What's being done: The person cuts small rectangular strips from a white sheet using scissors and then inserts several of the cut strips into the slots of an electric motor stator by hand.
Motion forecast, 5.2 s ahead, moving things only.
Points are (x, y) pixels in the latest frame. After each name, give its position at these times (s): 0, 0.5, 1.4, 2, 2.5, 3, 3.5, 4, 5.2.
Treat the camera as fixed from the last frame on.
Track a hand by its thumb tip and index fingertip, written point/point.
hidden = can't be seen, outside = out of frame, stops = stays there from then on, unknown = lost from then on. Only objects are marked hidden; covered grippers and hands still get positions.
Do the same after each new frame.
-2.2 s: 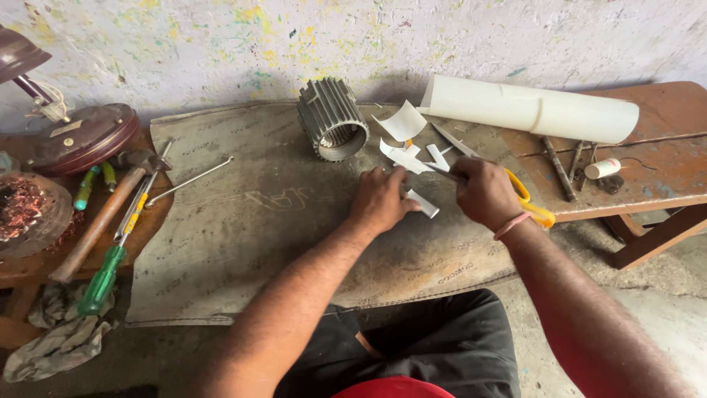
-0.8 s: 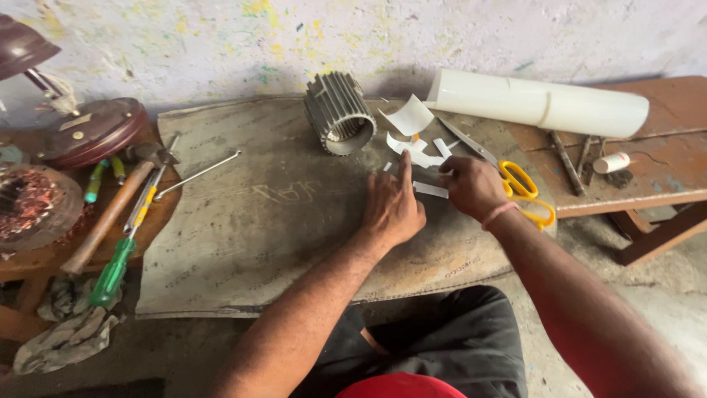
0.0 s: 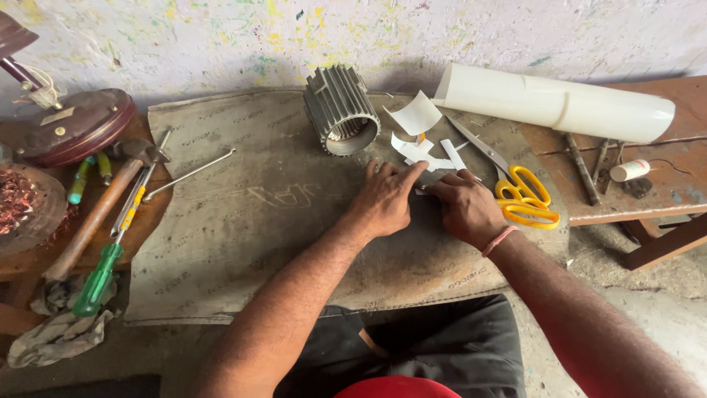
grey finned motor stator: (341, 109) (341, 109) (341, 109) (341, 109) (341, 109) (344, 110) (336, 118) (323, 117) (321, 110)
smaller yellow-handled scissors: (493, 205) (493, 205) (508, 176) stops
small white paper strip: (423, 189) (426, 189) (425, 182) (397, 175) (384, 175) (372, 159) (363, 151) (349, 145) hidden
left hand: (401, 198)/(424, 160) (401, 191)/(414, 170) (406, 181)/(412, 176) (386, 173)/(388, 167) (373, 169)/(373, 162) (353, 104)/(348, 95) (337, 79)/(321, 74) (293, 85)/(287, 92) (296, 85)/(287, 80)
right hand: (445, 200)/(427, 190) (449, 208)/(428, 196) (458, 165)/(454, 159) (406, 181)/(405, 169) (381, 185)/(382, 164) (369, 162)/(376, 152) (359, 162)/(366, 155) (348, 151)/(355, 144) (337, 135)/(333, 123)

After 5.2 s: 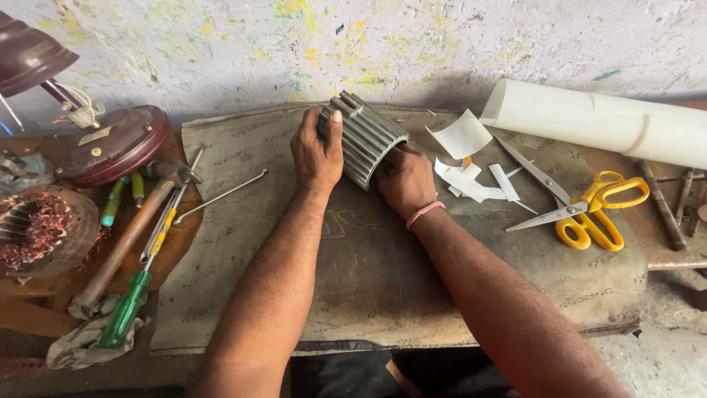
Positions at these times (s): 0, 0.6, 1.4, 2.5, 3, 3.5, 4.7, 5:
right hand: (378, 165)/(374, 151) (384, 181)/(378, 160) (386, 176)/(382, 157) (377, 183)/(377, 158) (381, 181)/(383, 158) (381, 176)/(380, 166) (393, 163)/(404, 132) (390, 161)/(406, 135)

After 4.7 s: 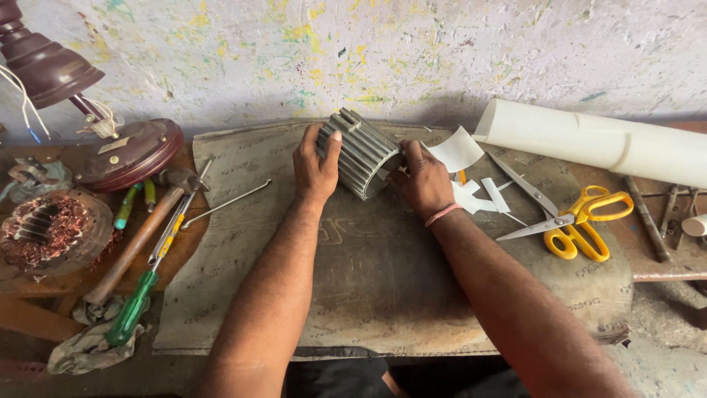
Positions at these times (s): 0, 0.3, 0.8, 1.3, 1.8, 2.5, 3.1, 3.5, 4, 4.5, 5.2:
grey finned motor stator: (359, 154) (359, 154) (360, 154) (361, 157) (361, 157) (364, 156) (363, 157) (374, 156) (373, 155) (352, 159) (353, 155)
left hand: (338, 134)/(329, 128) (339, 134)/(330, 126) (340, 133)/(335, 127) (338, 132)/(346, 133) (340, 132)/(345, 132) (343, 131)/(348, 132) (340, 132)/(345, 131) (350, 198)/(378, 124) (374, 183)/(383, 122) (362, 112)/(337, 120) (334, 122)/(334, 122)
right hand: (391, 176)/(402, 147) (389, 174)/(404, 150) (390, 172)/(405, 152) (389, 172)/(407, 150) (389, 168)/(407, 148) (393, 169)/(407, 147) (391, 170)/(407, 148) (426, 161)/(429, 141) (436, 159)/(440, 138) (435, 161)/(438, 143) (381, 196)/(382, 190)

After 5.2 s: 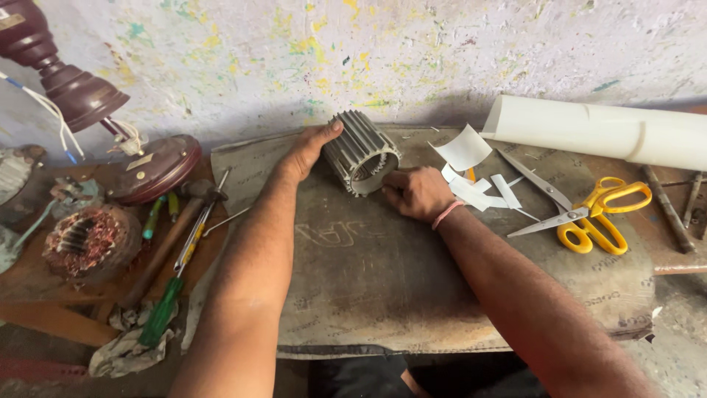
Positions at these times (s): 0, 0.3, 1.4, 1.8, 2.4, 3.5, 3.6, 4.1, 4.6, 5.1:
smaller yellow-handled scissors: (578, 213) (578, 213) (578, 213) (578, 213) (566, 198) (414, 199) stops
right hand: (388, 189)/(388, 184) (386, 189)/(383, 177) (390, 187)/(380, 169) (394, 176)/(388, 157) (535, 207)/(546, 202) (395, 192)/(386, 179) stops

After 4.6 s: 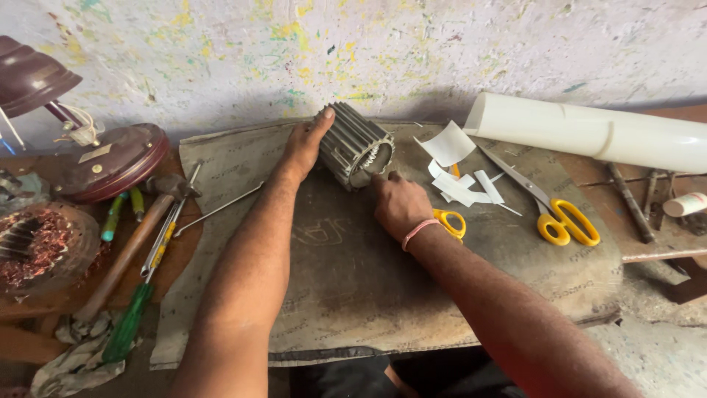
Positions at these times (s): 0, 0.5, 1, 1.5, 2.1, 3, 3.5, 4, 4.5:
smaller yellow-handled scissors: (407, 199) (407, 199) (409, 201) (418, 202) (415, 197) (417, 204) (411, 200) (568, 222) (560, 231)
left hand: (326, 113)/(332, 120) (325, 112)/(331, 121) (325, 114)/(330, 116) (325, 114)/(331, 119) (328, 114)/(331, 120) (326, 115)/(332, 120) (325, 117)/(330, 119) (325, 116)/(327, 117) (386, 123)/(331, 117)
right hand: (385, 199)/(375, 182) (384, 194)/(376, 183) (387, 197)/(376, 184) (391, 194)/(388, 189) (386, 195)/(380, 177) (394, 206)/(385, 189) (384, 195)/(381, 187) (530, 195)/(522, 173) (525, 199)/(523, 183)

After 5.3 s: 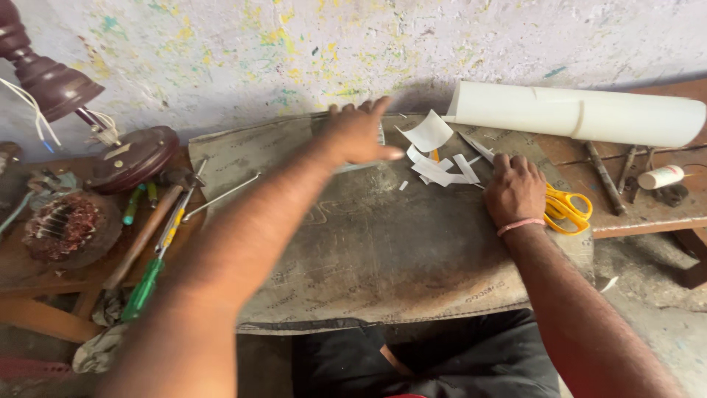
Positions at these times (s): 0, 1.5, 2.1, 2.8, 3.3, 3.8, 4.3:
grey finned motor stator: (349, 144) (343, 145) (341, 143) (339, 148) stops
smaller yellow-handled scissors: (528, 201) (397, 199) (446, 194) (545, 172) stops
small white paper strip: hidden hidden hidden hidden (459, 160) (439, 198) (433, 218)
left hand: (390, 152)/(384, 103) (377, 134)/(373, 137) (377, 137)/(370, 137) (365, 132)/(362, 124) (414, 165)/(414, 148) (429, 178)/(430, 179) (426, 203)/(428, 183)
right hand: (499, 172)/(496, 165) (373, 191)/(371, 185) (417, 183)/(408, 169) (440, 185)/(442, 176) (468, 171)/(469, 172) (447, 207)/(449, 203) (440, 207)/(442, 193)

